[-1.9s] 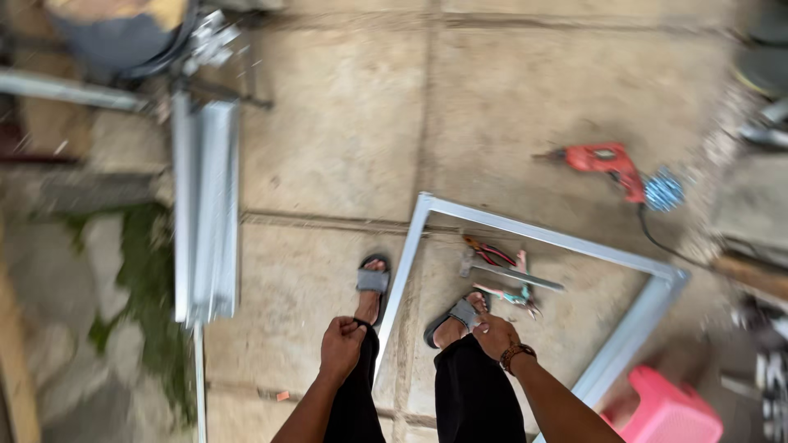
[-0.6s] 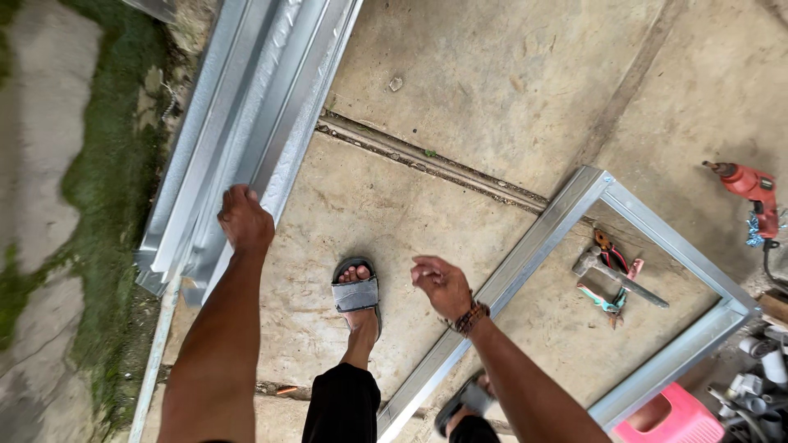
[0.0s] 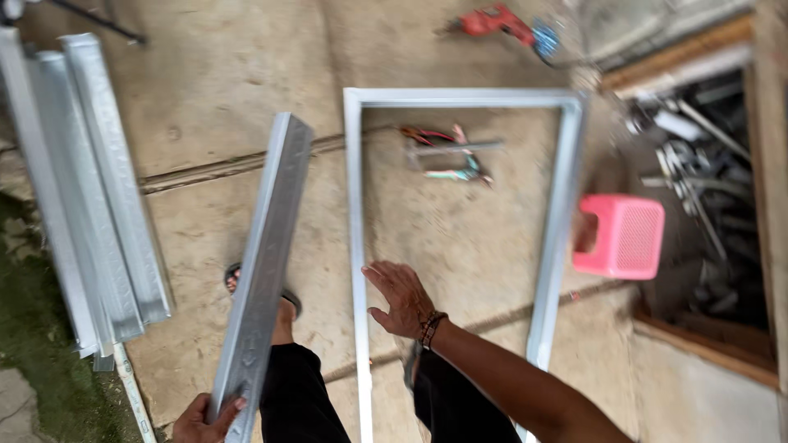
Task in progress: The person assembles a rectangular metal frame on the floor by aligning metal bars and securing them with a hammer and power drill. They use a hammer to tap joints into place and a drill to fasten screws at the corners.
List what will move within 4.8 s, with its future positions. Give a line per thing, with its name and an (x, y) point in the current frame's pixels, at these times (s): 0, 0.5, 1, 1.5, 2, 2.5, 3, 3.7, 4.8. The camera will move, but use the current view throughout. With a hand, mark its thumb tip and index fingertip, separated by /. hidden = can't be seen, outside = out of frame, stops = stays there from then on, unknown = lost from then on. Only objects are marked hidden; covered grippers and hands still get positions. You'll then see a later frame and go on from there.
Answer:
short metal channel bar: (256, 302) (504, 401) (486, 435) (448, 403) (426, 366) (423, 343) (428, 346) (464, 371) (475, 371)
rectangular metal frame: (542, 332) (542, 332) (542, 332) (542, 332) (542, 332) (542, 332) (547, 327) (544, 320) (566, 318)
left hand: (244, 394)/(228, 400) (414, 388)/(398, 386) outside/(372, 424) (366, 422)/(360, 400) (373, 374)/(373, 346) (388, 344)/(385, 333) (457, 327)/(458, 321) (449, 353)/(444, 353) (474, 354)/(474, 347)
right hand: (371, 312)/(366, 270) (551, 353)/(537, 316) (517, 401)/(490, 381) (476, 375)/(453, 361) (476, 353)/(458, 335) (546, 345)/(575, 330) (531, 353)/(551, 331) (533, 352)/(546, 338) (559, 350)/(568, 339)

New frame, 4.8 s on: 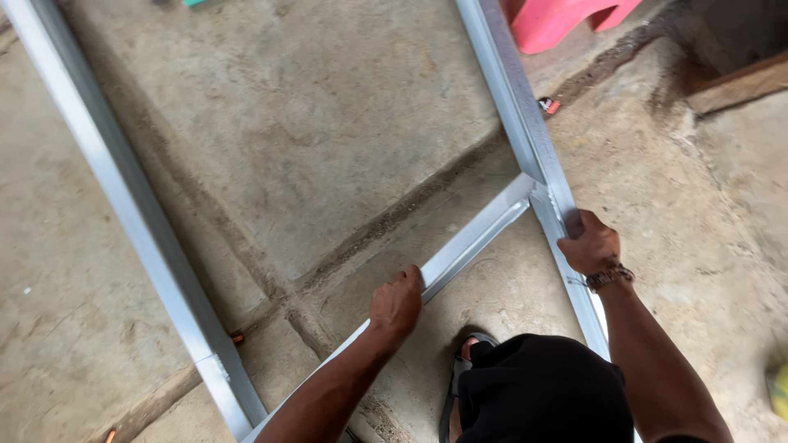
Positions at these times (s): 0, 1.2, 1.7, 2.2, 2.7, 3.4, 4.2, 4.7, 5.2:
short metal channel bar: (382, 314) (424, 315) (431, 324) (421, 311) (352, 310) (358, 303) (365, 305) (378, 316) (363, 289)
rectangular metal frame: (545, 178) (552, 185) (549, 191) (549, 193) (553, 204) (504, 212) (504, 199) (503, 211) (498, 214)
left hand: (412, 293)/(409, 282) (432, 307)/(427, 303) (454, 324)/(439, 299) (428, 321)/(433, 280) (405, 292)/(419, 265) (239, 408)/(195, 412) outside outside outside
right hand: (560, 238)/(570, 216) (562, 215)/(561, 217) (550, 242)/(582, 197) (561, 254)/(573, 222) (558, 258)/(575, 235) (364, 324)/(322, 294) (385, 298)/(363, 294) (388, 312)/(369, 311) (366, 286)/(350, 283)

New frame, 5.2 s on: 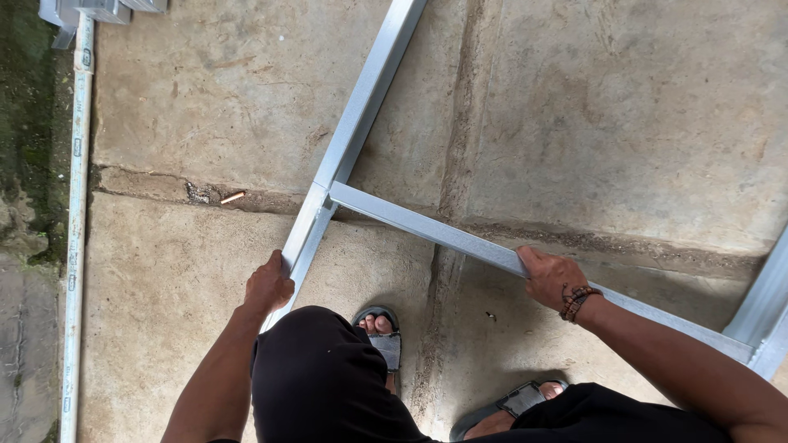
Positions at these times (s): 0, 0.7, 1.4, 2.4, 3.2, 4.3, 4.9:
short metal channel bar: (523, 267) (518, 273) (509, 266) (503, 274) (507, 274) (518, 280) (518, 281)
rectangular metal frame: (761, 330) (753, 324) (734, 328) (744, 331) (743, 330) (737, 337) (733, 343)
left hand: (292, 281)/(284, 252) (300, 278)/(289, 252) (312, 243)/(304, 211) (317, 251)/(314, 229) (317, 249)/(315, 233) (319, 255)/(308, 237) (362, 231)/(312, 238)
right hand: (527, 267)/(518, 253) (487, 292)/(487, 244) (395, 235)/(399, 216) (400, 231)/(404, 226) (369, 247)/(398, 213) (370, 240)/(397, 228) (367, 240)/(400, 234)

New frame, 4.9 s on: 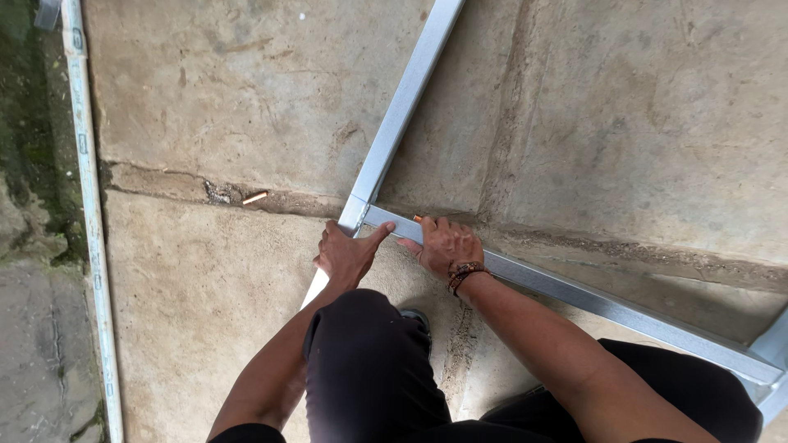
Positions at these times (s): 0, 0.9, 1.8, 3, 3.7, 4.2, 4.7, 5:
short metal channel bar: (557, 287) (561, 289) (565, 290) (559, 285) (541, 257) stops
rectangular metal frame: (773, 357) (765, 353) (777, 361) (749, 347) (750, 325) (763, 326) (761, 328) (756, 328)
left hand: (393, 229)/(339, 232) (393, 227)/(341, 226) (395, 224)/(351, 235) (586, 330)/(619, 262) (619, 290)/(635, 274) (625, 294)/(644, 279) (622, 297)/(640, 283) (621, 294)/(638, 287)
right hand: (399, 240)/(431, 230) (399, 244)/(408, 213) (407, 237)/(426, 225) (749, 390)/(776, 387) (696, 363)/(748, 358) (725, 368)/(746, 359) (726, 368)/(741, 363) (725, 367)/(741, 364)

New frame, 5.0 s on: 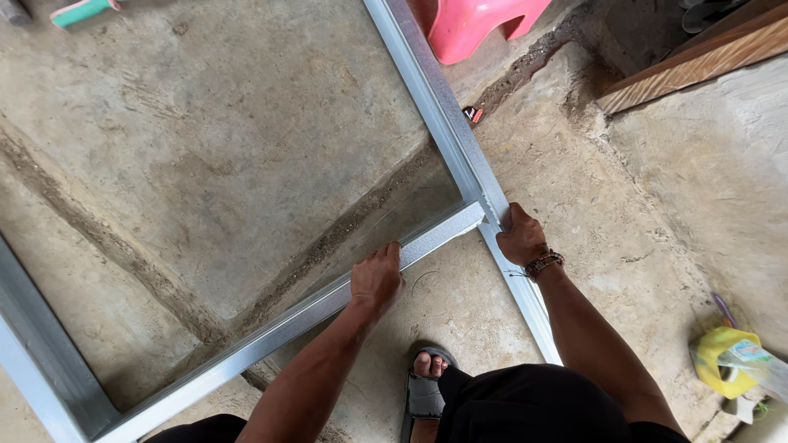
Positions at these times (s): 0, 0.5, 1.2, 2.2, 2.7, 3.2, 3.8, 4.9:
short metal channel bar: (302, 317) (302, 316) (304, 321) (298, 315) (317, 311) (311, 315) (308, 316) (296, 329)
rectangular metal frame: (483, 194) (479, 195) (479, 203) (471, 197) (464, 200) (466, 201) (467, 210) (466, 219)
left hand: (389, 269)/(393, 252) (391, 270)/(394, 245) (396, 262)/(395, 255) (302, 332)/(286, 259) (159, 429)/outside (152, 417)/outside (170, 425)/(61, 437) (387, 274)/(389, 262)
right hand: (503, 233)/(506, 222) (497, 234)/(501, 224) (494, 245)/(502, 236) (471, 243)/(489, 201) (462, 219)/(491, 203) (461, 227)/(488, 204) (469, 178)/(476, 179) (433, 183)/(454, 171)

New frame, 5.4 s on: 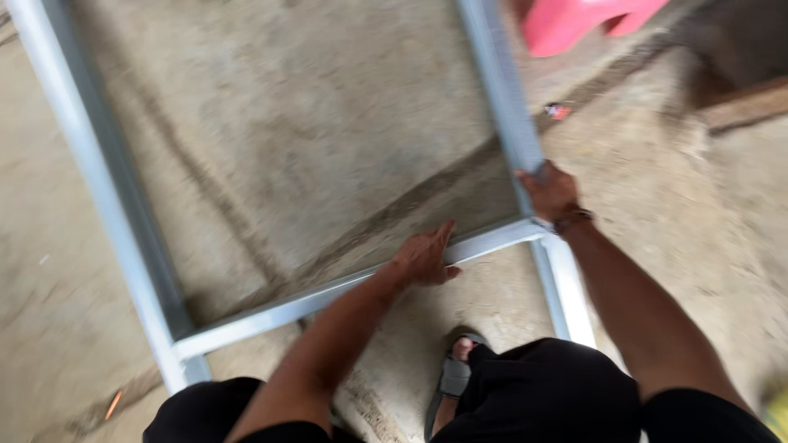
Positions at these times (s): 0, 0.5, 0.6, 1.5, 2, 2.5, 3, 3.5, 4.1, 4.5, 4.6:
short metal channel bar: (363, 283) (389, 274) (389, 274) (382, 276) (370, 276) (359, 276) (348, 264) (361, 255) (345, 247) stops
rectangular metal frame: (539, 209) (549, 204) (522, 220) (514, 209) (533, 211) (545, 205) (530, 183) (522, 169) (500, 139) stops
left hand: (452, 272)/(442, 224) (211, 368)/(142, 356) (222, 360)/(168, 355) (219, 336)/(186, 352) (221, 333)/(195, 352) (208, 326)/(197, 354) (203, 319)/(191, 349) (201, 322)/(195, 353) (198, 329)/(194, 360) (198, 320)/(186, 351) (201, 319)/(178, 346)
right hand: (506, 165)/(534, 169) (533, 169)/(555, 186) (541, 169)/(564, 188) (538, 169)/(558, 193) (554, 163)/(556, 186) (578, 189)/(569, 191) (548, 169)/(544, 176) (535, 156)/(531, 164) (506, 125)/(501, 129) (503, 123)/(503, 125) (502, 119)/(508, 125)

